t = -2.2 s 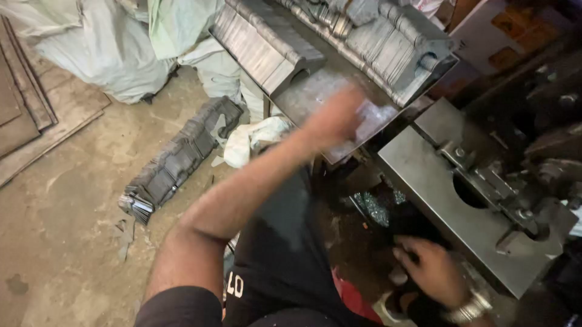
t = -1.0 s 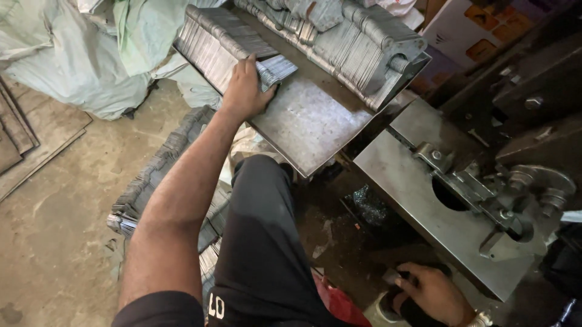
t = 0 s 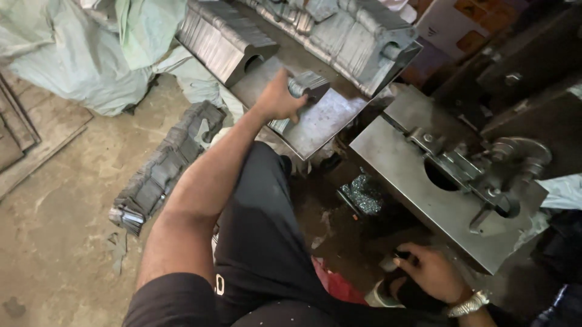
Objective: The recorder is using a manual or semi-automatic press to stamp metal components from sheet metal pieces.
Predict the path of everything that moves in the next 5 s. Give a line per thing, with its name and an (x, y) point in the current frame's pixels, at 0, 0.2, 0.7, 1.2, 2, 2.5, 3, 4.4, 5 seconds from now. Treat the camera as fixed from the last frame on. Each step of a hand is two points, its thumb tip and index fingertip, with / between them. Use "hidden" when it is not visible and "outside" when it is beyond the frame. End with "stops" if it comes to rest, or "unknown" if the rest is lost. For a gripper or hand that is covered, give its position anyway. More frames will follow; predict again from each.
small stack of metal blanks: (300, 92) (311, 88) (402, 121) (419, 127) stops
flat notched metal plate: hidden hidden hidden hidden hidden hidden (447, 193) (460, 185) (436, 208)
left hand: (307, 100)/(292, 79) (317, 99)/(299, 81) (401, 136)/(389, 106) (396, 163)/(417, 120) (385, 153)/(399, 138) (395, 149)/(405, 135) (430, 228)/(445, 214) (435, 220)/(453, 205) (387, 153)/(393, 137)
right hand: (397, 263)/(400, 251) (398, 255)/(399, 245) (408, 264)/(411, 253) (420, 278)/(421, 269) outside (559, 255)/(581, 273) (537, 219)/(538, 219) (446, 219)/(450, 193) (452, 199)/(438, 200)

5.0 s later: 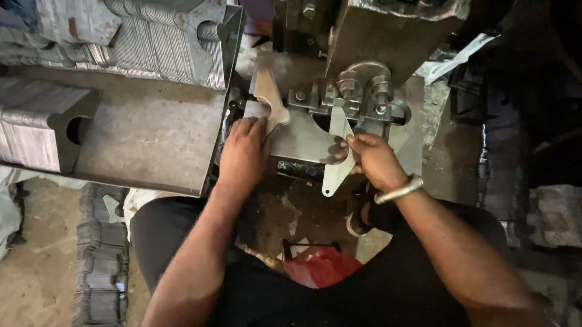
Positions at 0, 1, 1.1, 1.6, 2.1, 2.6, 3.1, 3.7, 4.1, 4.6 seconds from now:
flat notched metal plate: (343, 153) (342, 138) (345, 140) (340, 140) (421, 127) (411, 110) (412, 120) (412, 120) (412, 120) hidden
flat notched metal plate: hidden hidden hidden (300, 126) (364, 134) (359, 135) (340, 151) (338, 140) (344, 144) (425, 131)
flat notched metal plate: hidden hidden hidden hidden hidden hidden hidden hidden (283, 100) (348, 130)
left hand: (268, 136)/(263, 117) (265, 139)/(264, 112) (265, 148)/(265, 115) (292, 152)/(293, 129) (346, 166)/(350, 146) (341, 172)/(342, 159) (341, 171)/(339, 150) (270, 136)/(265, 117) (280, 132)/(282, 114) (346, 164)/(348, 145)
right hand: (350, 137)/(341, 144) (349, 124)/(344, 130) (351, 125)/(345, 131) (347, 128)/(342, 132) (434, 119)/(434, 120) (421, 107)/(432, 103) (350, 168)/(339, 148) (346, 127)/(339, 137) (348, 126)/(341, 134) (426, 124)/(428, 124)

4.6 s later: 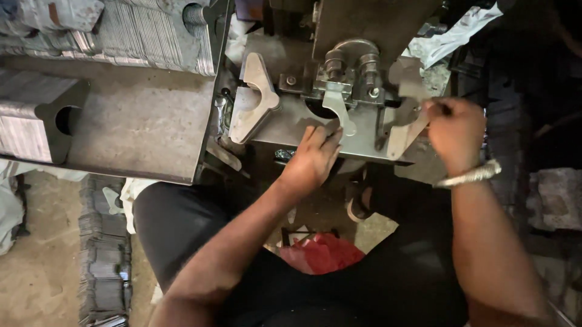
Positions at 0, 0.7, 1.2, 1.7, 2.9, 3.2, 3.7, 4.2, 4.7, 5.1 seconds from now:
flat notched metal plate: (414, 111) (398, 88) (398, 88) (398, 88) hidden hidden hidden hidden hidden hidden
flat notched metal plate: (340, 114) (339, 115) (325, 131) (335, 125) (402, 103) (406, 99) stops
flat notched metal plate: hidden hidden hidden hidden (337, 115) (339, 115) (327, 117) (336, 124) (333, 124) (368, 135)
flat notched metal plate: hidden hidden hidden hidden hidden hidden hidden hidden (262, 82) (336, 118)
left hand: (339, 150)/(340, 131) (334, 156)/(338, 138) (318, 159)/(310, 132) (256, 124)/(252, 104) (335, 154)/(335, 135) (336, 154)/(336, 136) (333, 157)/(331, 143) (260, 123)/(254, 105) (269, 117)/(265, 94) (329, 152)/(333, 135)
right hand: (421, 107)/(423, 107) (402, 96)/(404, 87) (345, 152)/(338, 139) (340, 109)/(334, 119) (411, 87)/(416, 84) (404, 97)/(411, 85) (341, 151)/(330, 128) (341, 108)/(335, 118) (340, 109)/(333, 117) (376, 127)/(381, 125)

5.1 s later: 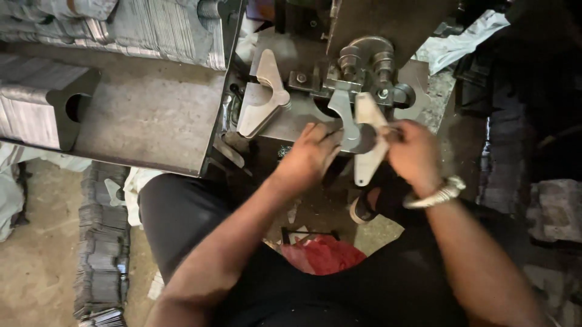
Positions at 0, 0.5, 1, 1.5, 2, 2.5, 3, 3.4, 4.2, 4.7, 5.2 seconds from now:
flat notched metal plate: (376, 138) (412, 105) (416, 105) (416, 105) (416, 105) (416, 105) hidden hidden hidden hidden hidden
flat notched metal plate: (346, 119) (347, 114) (348, 114) (344, 135) (340, 125) (344, 139) (417, 103) stops
flat notched metal plate: hidden hidden hidden hidden hidden (340, 114) (348, 111) (348, 114) (344, 138) (339, 146) (340, 127)
left hand: (337, 153)/(342, 136) (343, 154)/(344, 133) (345, 150)/(346, 134) (275, 111)/(267, 96) (262, 115)/(265, 95) (323, 155)/(333, 135) (345, 150)/(348, 126) (343, 152)/(348, 129) (270, 120)/(263, 100) (268, 120)/(264, 102) (259, 129)/(262, 100)
right hand: (384, 130)/(389, 129) (419, 95)/(429, 92) (370, 134)/(366, 112) (350, 125)/(343, 133) (347, 108)/(341, 115) (356, 117)/(352, 122) (427, 87)/(429, 89) (410, 96)/(416, 91) (349, 122)/(340, 130) (343, 131)/(334, 140) (348, 110)/(341, 118)

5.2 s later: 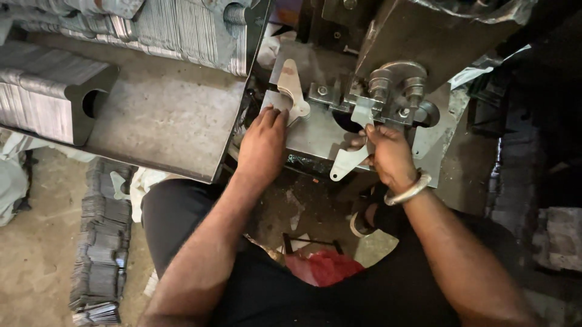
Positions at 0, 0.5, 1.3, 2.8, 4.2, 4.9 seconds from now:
flat notched metal plate: (358, 142) (359, 144) (438, 129) (440, 127) hidden hidden
flat notched metal plate: hidden (303, 97) (371, 132) (361, 142) (438, 118) (447, 124)
flat notched metal plate with rust spots: hidden hidden (295, 99) (295, 99) (371, 131) (346, 153)
left hand: (278, 139)/(283, 111) (302, 135)/(305, 112) (349, 176)/(364, 159) (285, 129)/(286, 112) (361, 170)/(366, 149) (348, 167)/(344, 145)
right hand: (368, 126)/(361, 133) (370, 127)/(362, 135) (454, 114)/(458, 111) (368, 127)/(361, 134) (451, 121)/(461, 112) (366, 170)/(365, 155)

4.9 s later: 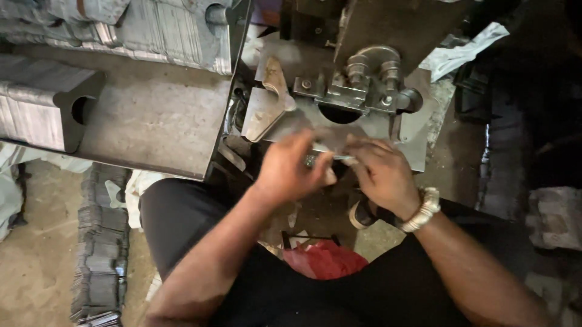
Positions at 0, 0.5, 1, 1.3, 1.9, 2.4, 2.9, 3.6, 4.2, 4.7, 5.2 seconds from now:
flat notched metal plate with rust spots: (327, 141) (345, 133) (346, 131) (386, 142) (423, 105) (423, 105) (423, 105) (423, 105) hidden hidden hidden
flat notched tarnished metal plate: (278, 96) (278, 96) (322, 113) (351, 123) (352, 120) (352, 116) (346, 136) (347, 129) (432, 110) (418, 101) (422, 101)
left hand: (331, 155)/(326, 133) (272, 124)/(269, 108) (310, 144)/(316, 124) (343, 156)/(346, 142) (342, 161)/(348, 145) (347, 158)/(351, 138) (277, 122)/(269, 100) (273, 124)/(273, 106) (271, 123)/(274, 107) (275, 120)/(273, 113) (273, 122)/(267, 106)
right hand: (350, 157)/(349, 144) (354, 118)/(347, 125) (357, 119)/(351, 124) (398, 136)/(396, 133) (434, 100)/(439, 92) (357, 152)/(349, 123) (353, 121)/(346, 127) (355, 115)/(349, 122) (444, 98)/(449, 99) (434, 88)/(439, 87) (470, 83)/(484, 76)

